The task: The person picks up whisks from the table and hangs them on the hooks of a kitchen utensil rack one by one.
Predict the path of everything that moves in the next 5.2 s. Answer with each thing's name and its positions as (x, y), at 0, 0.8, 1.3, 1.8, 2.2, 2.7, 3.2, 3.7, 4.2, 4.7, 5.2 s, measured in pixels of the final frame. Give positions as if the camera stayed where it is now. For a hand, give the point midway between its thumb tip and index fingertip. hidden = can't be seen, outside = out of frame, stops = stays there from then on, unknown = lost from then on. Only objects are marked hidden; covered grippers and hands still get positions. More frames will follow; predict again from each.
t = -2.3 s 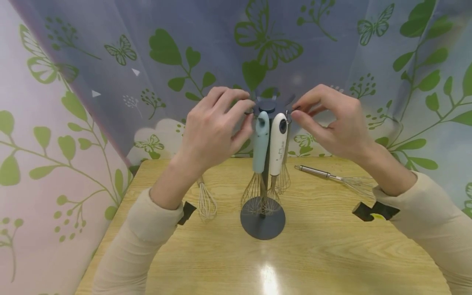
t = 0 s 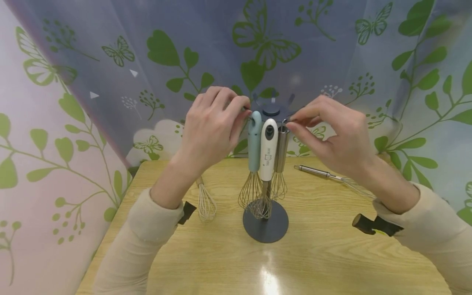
stainless steel whisk: (334, 178) (334, 178) (334, 178) (334, 178) (334, 178) (334, 178) (334, 178) (334, 178) (334, 178) (334, 178) (312, 170)
right hand: (289, 124) (302, 133) (303, 144) (303, 152) (303, 154) (302, 156) (302, 157) (302, 159) (301, 161) (302, 162) (303, 166)

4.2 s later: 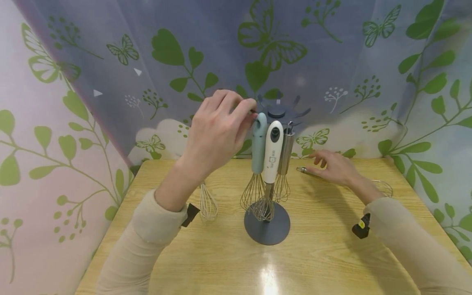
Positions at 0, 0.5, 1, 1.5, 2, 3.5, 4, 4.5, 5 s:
stainless steel whisk: (311, 172) (311, 172) (319, 173) (318, 174) (317, 175) (326, 180) (328, 180) (328, 176) (328, 174)
right hand: (304, 163) (305, 164) (305, 168) (304, 170) (303, 172) (302, 176) (302, 174) (303, 169) (304, 166)

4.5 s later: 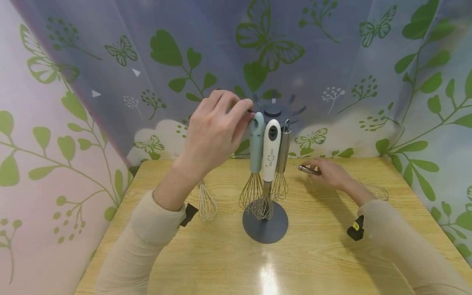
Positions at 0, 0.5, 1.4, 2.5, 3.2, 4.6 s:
stainless steel whisk: (326, 175) (326, 173) (327, 172) (327, 172) (324, 174) (313, 172)
right hand: (302, 169) (303, 165) (302, 162) (301, 160) (300, 158) (301, 148)

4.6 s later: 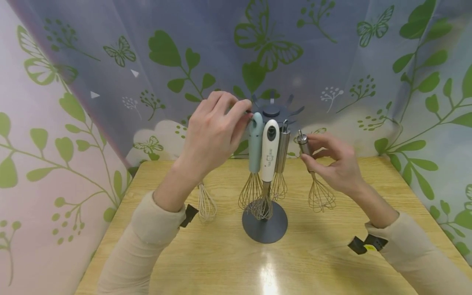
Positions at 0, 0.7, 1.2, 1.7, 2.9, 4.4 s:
stainless steel whisk: (312, 172) (309, 168) (308, 162) (306, 158) (304, 160) (293, 161)
right hand: (299, 148) (301, 141) (303, 132) (302, 129) (297, 130) (291, 135)

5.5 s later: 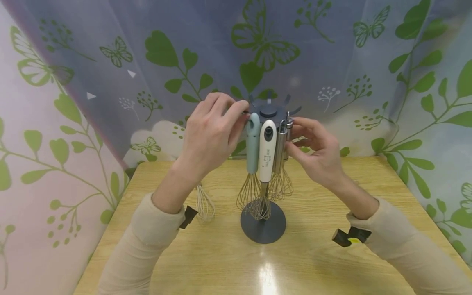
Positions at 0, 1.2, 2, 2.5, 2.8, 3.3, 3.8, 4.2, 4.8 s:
left hand: (246, 112) (246, 112) (246, 112) (246, 112) (247, 112) (246, 112) (228, 114) (220, 123) (214, 132)
right hand: (286, 134) (288, 129) (294, 117) (293, 114) stops

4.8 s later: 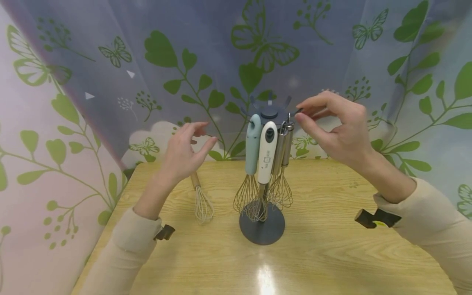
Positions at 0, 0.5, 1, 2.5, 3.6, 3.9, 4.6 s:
left hand: (213, 133) (204, 136) (198, 139) (189, 164) (192, 175) (193, 175) (196, 174)

